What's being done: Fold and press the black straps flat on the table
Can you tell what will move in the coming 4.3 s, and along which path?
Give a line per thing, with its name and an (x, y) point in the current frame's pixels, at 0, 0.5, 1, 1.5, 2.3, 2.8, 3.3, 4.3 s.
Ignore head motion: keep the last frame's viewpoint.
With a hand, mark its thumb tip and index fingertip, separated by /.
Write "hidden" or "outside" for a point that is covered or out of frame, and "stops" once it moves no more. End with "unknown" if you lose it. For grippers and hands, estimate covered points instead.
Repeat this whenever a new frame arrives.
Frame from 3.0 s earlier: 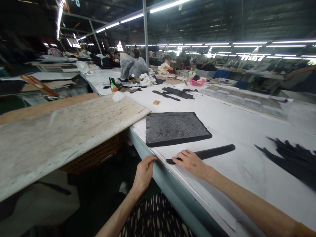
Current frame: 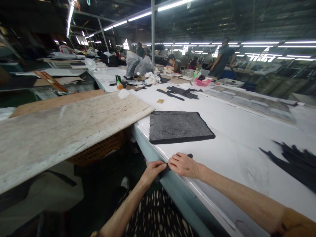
black fabric strap: (166, 169) (162, 170) (149, 179) (148, 180) (196, 154) hidden hidden hidden
left hand: (168, 164)/(167, 170) (165, 166)/(164, 170) (154, 172)/(153, 177) (153, 173)/(152, 181) (159, 159)/(154, 167) unknown
right hand: (172, 164)/(173, 166) (184, 159)/(182, 161) (177, 164)/(177, 165) (189, 155)/(182, 158) (221, 142)/(226, 148) unknown

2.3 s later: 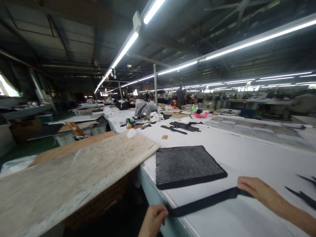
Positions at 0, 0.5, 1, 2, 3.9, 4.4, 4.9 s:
black fabric strap: (194, 181) (194, 181) (194, 181) (192, 180) (278, 171) (241, 182) (213, 191)

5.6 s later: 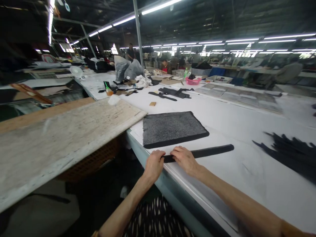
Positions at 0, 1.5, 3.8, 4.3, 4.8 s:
black fabric strap: (198, 153) (199, 154) (159, 179) (160, 179) (158, 178)
left hand: (161, 158)/(166, 155) (148, 164)/(153, 162) (133, 188)/(132, 197) (161, 171)/(162, 178) (162, 171)/(161, 177)
right hand: (173, 157)/(171, 157) (175, 160)/(169, 160) (168, 169)/(167, 171) (168, 170)/(167, 171) (179, 163)/(177, 163)

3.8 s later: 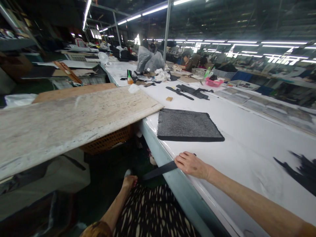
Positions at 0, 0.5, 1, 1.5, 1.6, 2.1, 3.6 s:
black fabric strap: (165, 169) (170, 169) (167, 167) (153, 173) (153, 172) (168, 170) (315, 195)
left hand: (139, 171)/(138, 178) (172, 161)/(171, 167) (172, 162)/(170, 167) (160, 166)/(157, 172) (160, 166)/(157, 173) (170, 164)/(167, 172) (170, 150)/(167, 150)
right hand: (179, 161)/(176, 163) (178, 162)/(177, 163) (190, 158)/(187, 158) (184, 161)/(182, 161) (188, 160)/(184, 160) (173, 164)/(171, 163) (285, 160)/(278, 158)

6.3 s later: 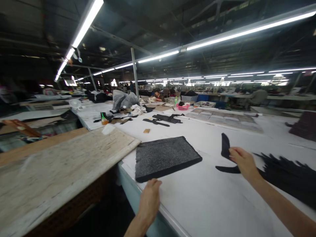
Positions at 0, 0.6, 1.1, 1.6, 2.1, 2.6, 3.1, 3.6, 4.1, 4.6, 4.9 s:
black fabric strap: (232, 161) (192, 187) (193, 197) (190, 198) (194, 189) (193, 191) (192, 192) (192, 192) (189, 194) (185, 195) (181, 200)
left hand: (155, 187)/(163, 184) (160, 195)/(160, 191) (157, 206)/(161, 190) (158, 206)/(162, 190) (154, 199)/(159, 189) (151, 196)/(156, 196) (152, 202)/(156, 204) (148, 208)/(156, 200) (146, 200)/(147, 209) (147, 204)/(146, 211) (142, 210)/(141, 217)
right hand: (228, 150)/(228, 150) (172, 192)/(169, 197) (176, 206)/(168, 206) (176, 207)/(168, 210) (168, 195)/(163, 194) (165, 194)/(164, 197) (166, 199)/(166, 201) (165, 201)/(161, 200) (164, 202)/(160, 203) (170, 198)/(168, 200) (178, 199)/(174, 201)

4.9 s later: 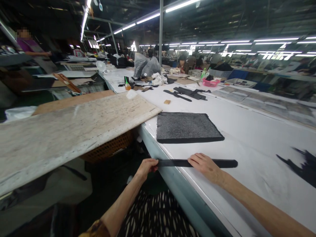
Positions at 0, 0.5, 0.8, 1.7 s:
black fabric strap: (197, 163) (184, 167) (171, 170) (169, 172)
left hand: (160, 161)/(158, 165) (152, 167)/(149, 170) (144, 175)/(142, 179) (174, 167)/(172, 173)
right hand: (194, 162)/(189, 162) (196, 164)/(191, 164) (179, 166)/(176, 168) (194, 163)/(191, 163)

